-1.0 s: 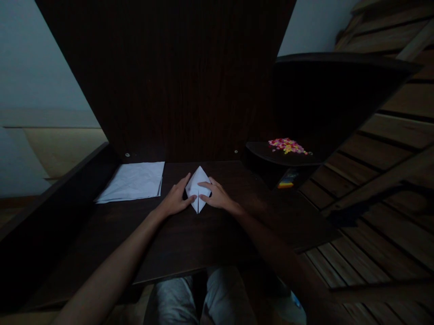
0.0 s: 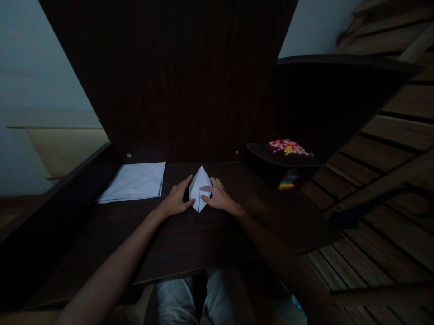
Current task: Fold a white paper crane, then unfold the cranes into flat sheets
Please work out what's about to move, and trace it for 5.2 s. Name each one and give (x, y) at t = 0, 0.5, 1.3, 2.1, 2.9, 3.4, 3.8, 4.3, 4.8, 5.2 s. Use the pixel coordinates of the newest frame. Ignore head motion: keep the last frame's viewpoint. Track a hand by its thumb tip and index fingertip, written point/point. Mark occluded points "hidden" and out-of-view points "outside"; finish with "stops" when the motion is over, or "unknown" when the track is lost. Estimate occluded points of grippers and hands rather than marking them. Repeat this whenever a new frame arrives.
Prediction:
left hand: (196, 199)/(192, 175) (190, 191)/(194, 183) (187, 193)/(192, 180) (195, 196)/(198, 186) (198, 200)/(199, 192) (196, 199)/(198, 192) (196, 199)/(198, 192) (197, 201)/(199, 190) (199, 199)/(200, 192) (201, 204)/(201, 191)
right hand: (201, 197)/(199, 189) (201, 197)/(199, 190) (201, 197)/(199, 189) (199, 199)/(200, 189) (205, 194)/(202, 182) (212, 189)/(209, 177) (210, 191)/(207, 182) (207, 191)/(206, 183) (206, 191)/(203, 188) (204, 193)/(198, 189)

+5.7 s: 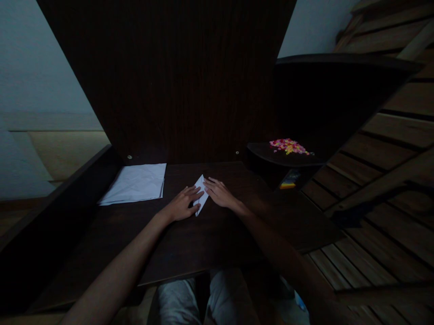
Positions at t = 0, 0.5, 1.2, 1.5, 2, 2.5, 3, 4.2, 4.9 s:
folded white paper: (201, 194) (198, 193) (192, 191) (192, 190) (192, 191) (192, 190) (192, 191) (191, 191) (196, 187)
left hand: (199, 205)/(205, 193) (186, 200)/(198, 196) (201, 197)/(203, 192) (202, 197)/(203, 194) (200, 192)/(201, 194) (199, 192)/(201, 195) (201, 192)/(204, 192) (205, 198)/(208, 191) (202, 193)/(208, 189)
right hand: (206, 189)/(200, 183) (210, 190)/(205, 186) (208, 196)/(206, 195) (208, 196)/(206, 194) (209, 194)/(208, 195) (209, 193)/(208, 195) (209, 194)/(207, 195) (216, 195)/(211, 192) (208, 189)/(207, 190)

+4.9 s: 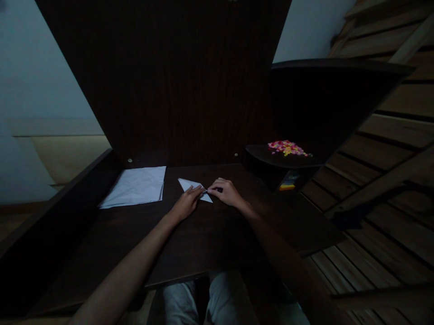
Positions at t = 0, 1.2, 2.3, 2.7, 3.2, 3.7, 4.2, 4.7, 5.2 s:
folded white paper: (195, 190) (205, 193) (204, 191) (203, 189) stops
left hand: (201, 196)/(207, 191) (203, 195)/(206, 195) (197, 193)/(205, 189) (199, 194)/(203, 191) (199, 196)/(205, 194) (200, 196)/(204, 198) (202, 196)/(205, 196) (203, 199)/(209, 197) (204, 201)/(208, 200)

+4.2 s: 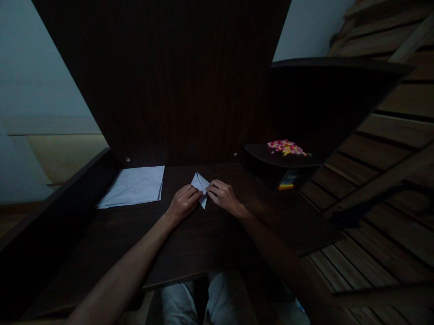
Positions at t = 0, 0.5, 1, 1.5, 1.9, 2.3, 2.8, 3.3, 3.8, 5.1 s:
left hand: (201, 196)/(204, 195) (202, 199)/(208, 197) (203, 200)/(207, 200) (206, 205)/(207, 209) (204, 198)/(205, 187) (205, 202)/(204, 191) (205, 201)/(204, 188) (199, 185)/(199, 184) (200, 187)/(200, 188) (199, 187)/(197, 190)
right hand: (208, 191)/(205, 193) (207, 192)/(206, 195) (211, 190)/(207, 191) (209, 190)/(208, 186) (208, 192)/(206, 187) (209, 191)/(207, 184) (209, 186)/(211, 178) (207, 184)/(212, 174) (204, 186)/(206, 186) (206, 186)/(208, 189)

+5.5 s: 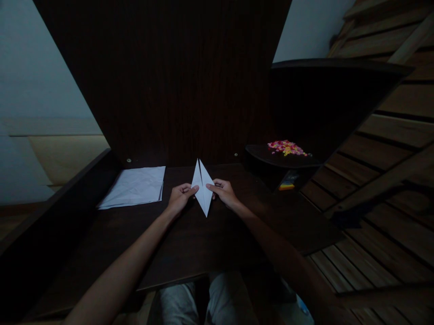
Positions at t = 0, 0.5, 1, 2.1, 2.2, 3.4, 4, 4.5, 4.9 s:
left hand: (200, 187)/(196, 192) (199, 186)/(196, 190) (203, 190)/(201, 191) (192, 192)/(198, 175) (191, 191)/(196, 174) (196, 187)/(192, 183) (198, 187)/(186, 175) (198, 188)/(197, 184) (199, 189)/(197, 184)
right hand: (206, 186)/(209, 188) (208, 184)/(209, 182) (206, 187)/(206, 182) (210, 182)/(209, 181) (211, 182)/(209, 179) (207, 186)/(210, 183) (204, 190)/(206, 184) stops

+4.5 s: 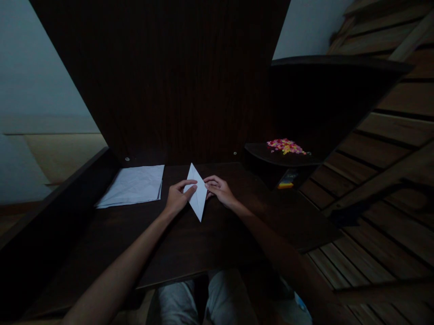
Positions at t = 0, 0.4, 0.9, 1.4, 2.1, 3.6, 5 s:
left hand: (197, 186)/(196, 183) (198, 187)/(196, 183) (201, 190)/(200, 185) (204, 196)/(202, 186) (196, 185)/(192, 178) (201, 188)/(202, 184) (203, 192)/(201, 184)
right hand: (205, 185)/(204, 182) (205, 186)/(204, 181) (201, 190)/(204, 191) (205, 183)/(208, 191) (198, 195)/(204, 199) (202, 188)/(203, 186) (202, 189)/(202, 188)

